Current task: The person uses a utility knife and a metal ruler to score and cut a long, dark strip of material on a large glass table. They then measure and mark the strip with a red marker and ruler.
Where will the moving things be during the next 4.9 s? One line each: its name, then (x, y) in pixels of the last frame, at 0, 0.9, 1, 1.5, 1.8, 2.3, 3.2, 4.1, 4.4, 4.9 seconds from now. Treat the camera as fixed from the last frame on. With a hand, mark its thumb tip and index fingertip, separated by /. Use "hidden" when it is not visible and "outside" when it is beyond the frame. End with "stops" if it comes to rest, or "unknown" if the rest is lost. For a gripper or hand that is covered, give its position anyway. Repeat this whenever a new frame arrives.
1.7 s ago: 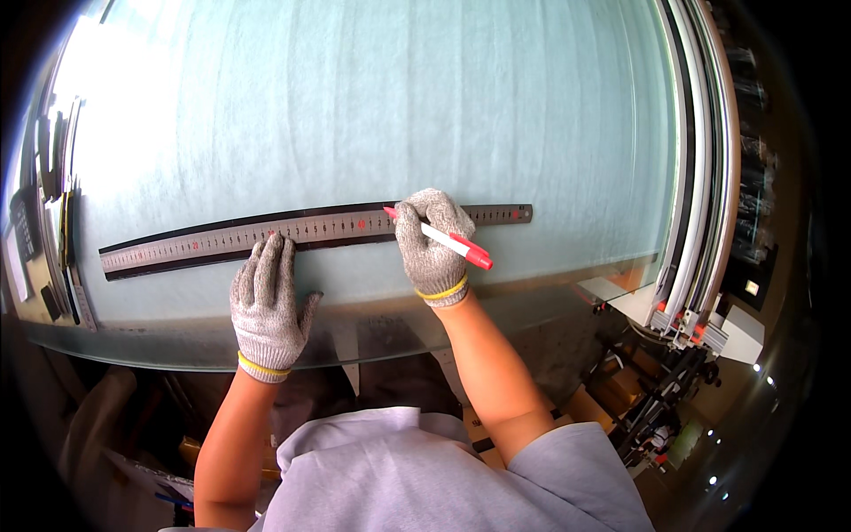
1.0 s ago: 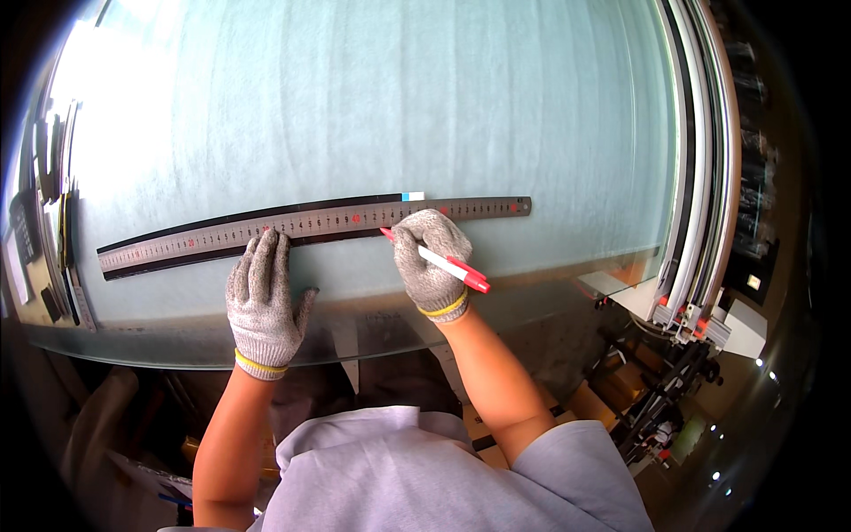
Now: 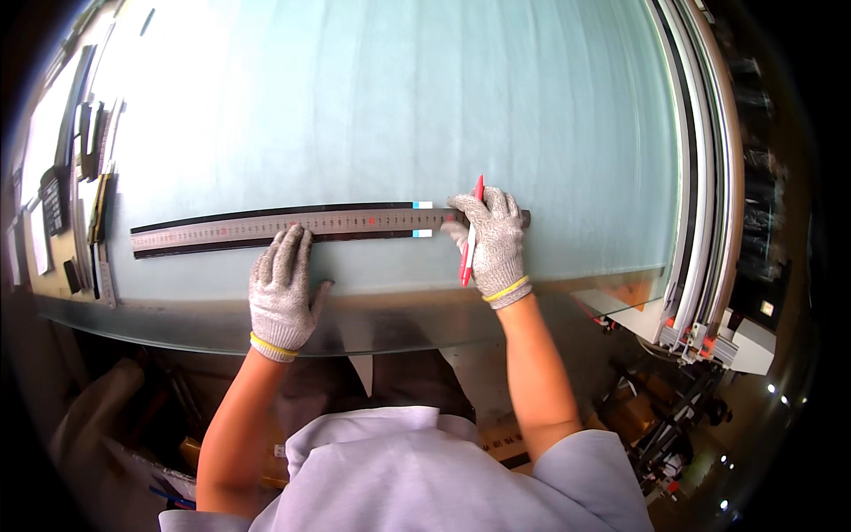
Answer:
long steel ruler: (319, 223) (305, 302) (289, 293) (337, 235) (332, 228) (307, 230) (307, 226) (296, 226) stops
red and white marker: (472, 233) (346, 318) (328, 311) (376, 260) (372, 248) (369, 246) (372, 241) (221, 252) stops
left hand: (317, 286)/(305, 230) (257, 316)/(245, 295) (245, 312)/(227, 274) (210, 295)/(175, 249) (212, 293)/(180, 243) (211, 293)/(183, 244) stops
right hand: (452, 222)/(455, 200) (337, 310)/(321, 289) (327, 300)/(304, 280) (368, 258)/(353, 225) (364, 251)/(348, 215) (358, 249)/(345, 214) (360, 237)/(352, 211) (204, 232)/(200, 226) stops

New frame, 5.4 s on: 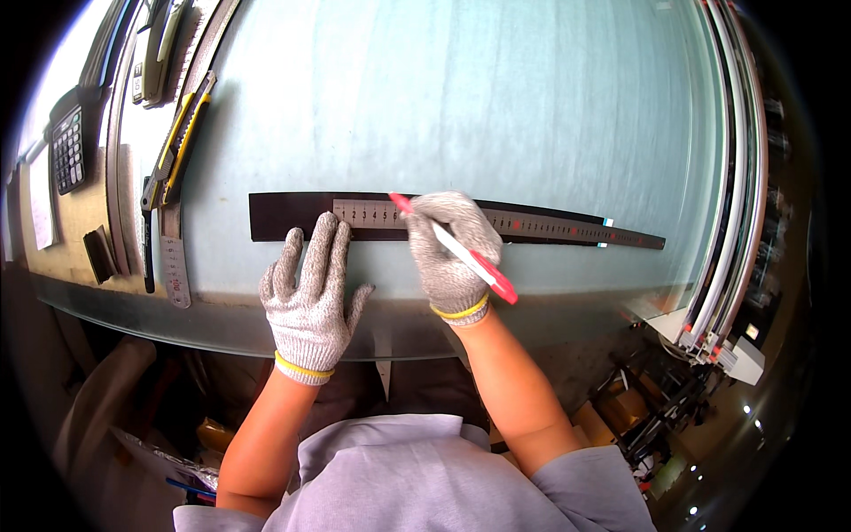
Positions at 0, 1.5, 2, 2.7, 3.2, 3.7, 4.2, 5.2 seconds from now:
long steel ruler: (513, 223) (508, 223) (514, 223) (516, 222) (530, 224) (562, 229) stops
red and white marker: (453, 247) (439, 281) (471, 280) (485, 253) (485, 250) (482, 250) (483, 248) (565, 255)
left hand: (353, 289)/(340, 227) (353, 287)/(339, 226) (354, 286)/(340, 226) (347, 280)/(314, 222) (363, 273)/(339, 214) (409, 281)/(407, 219) (405, 280)/(408, 219) (401, 278)/(406, 220)
right hand: (408, 214)/(417, 206) (393, 251)/(399, 246) (432, 243)/(436, 228) (456, 232)/(466, 209) (455, 232)/(466, 207) (455, 231)/(465, 209) (454, 231)/(464, 205) (537, 235)/(556, 218)

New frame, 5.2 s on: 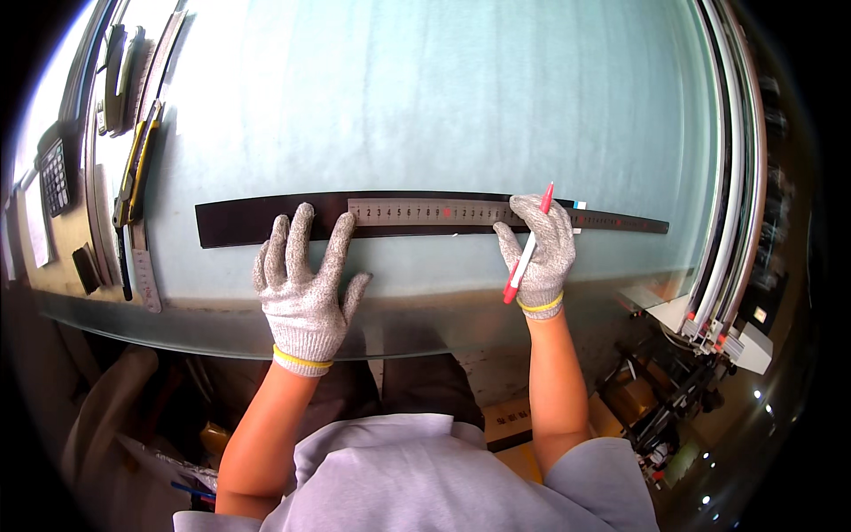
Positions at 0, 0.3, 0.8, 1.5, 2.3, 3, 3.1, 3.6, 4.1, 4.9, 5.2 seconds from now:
long steel ruler: (519, 213) (518, 214) (518, 213) (518, 214) (519, 214) (519, 214) (522, 215) (526, 214) (572, 216) stops
red and white marker: (529, 245) (528, 245) (526, 245) (449, 240) (458, 264) (462, 275) (491, 272) (551, 242) stops
right hand: (498, 225)/(514, 204) (494, 226)/(512, 205) (493, 223)/(514, 199) (404, 208)/(413, 202) (414, 232)/(422, 230) (420, 245)/(425, 245) (451, 242)/(456, 237) (518, 225)/(534, 205) stops

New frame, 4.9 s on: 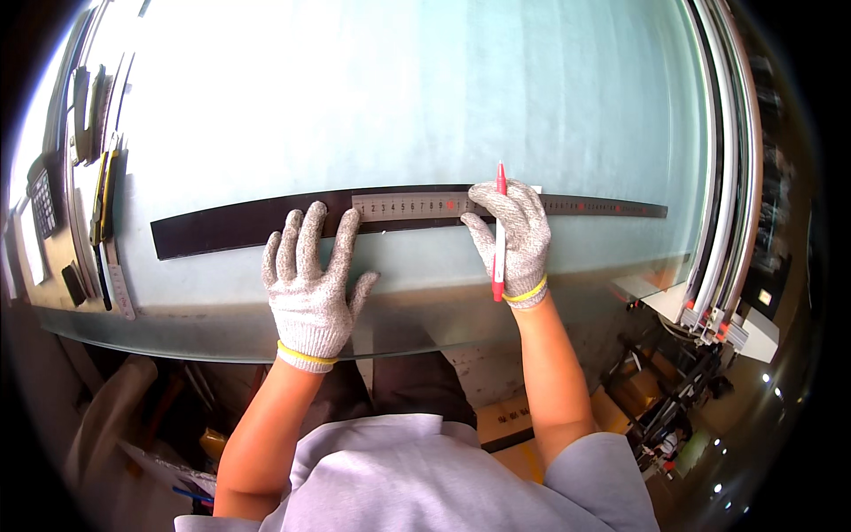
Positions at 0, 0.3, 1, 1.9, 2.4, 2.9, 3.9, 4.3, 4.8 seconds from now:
long steel ruler: (524, 203) (527, 204) (522, 203) (522, 203) (522, 203) (523, 202) (575, 204) stops
red and white marker: (500, 234) (497, 234) (457, 231) (463, 241) (457, 263) (519, 242) (518, 230) (518, 230) (571, 230)
right hand: (467, 215)/(475, 193) (464, 215)/(471, 192) (409, 202)/(416, 195) (411, 210)/(422, 210) (412, 231)/(418, 232) (482, 214)/(491, 197) (489, 213)/(494, 192) (489, 214)/(494, 193) (540, 209)/(561, 189)

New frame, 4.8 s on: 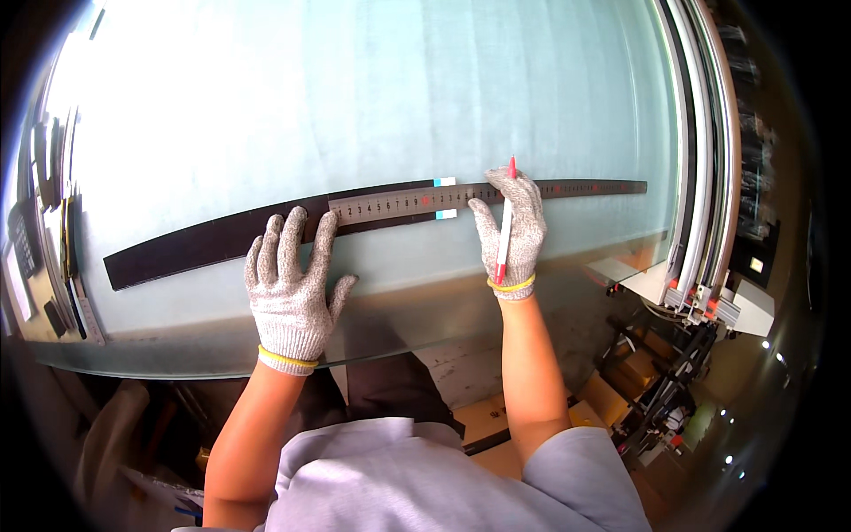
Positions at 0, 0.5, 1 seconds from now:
red and white marker: (507, 222) (505, 224) (431, 228)
right hand: (470, 203)/(488, 178) (468, 205)/(489, 177) (385, 200)/(391, 195)

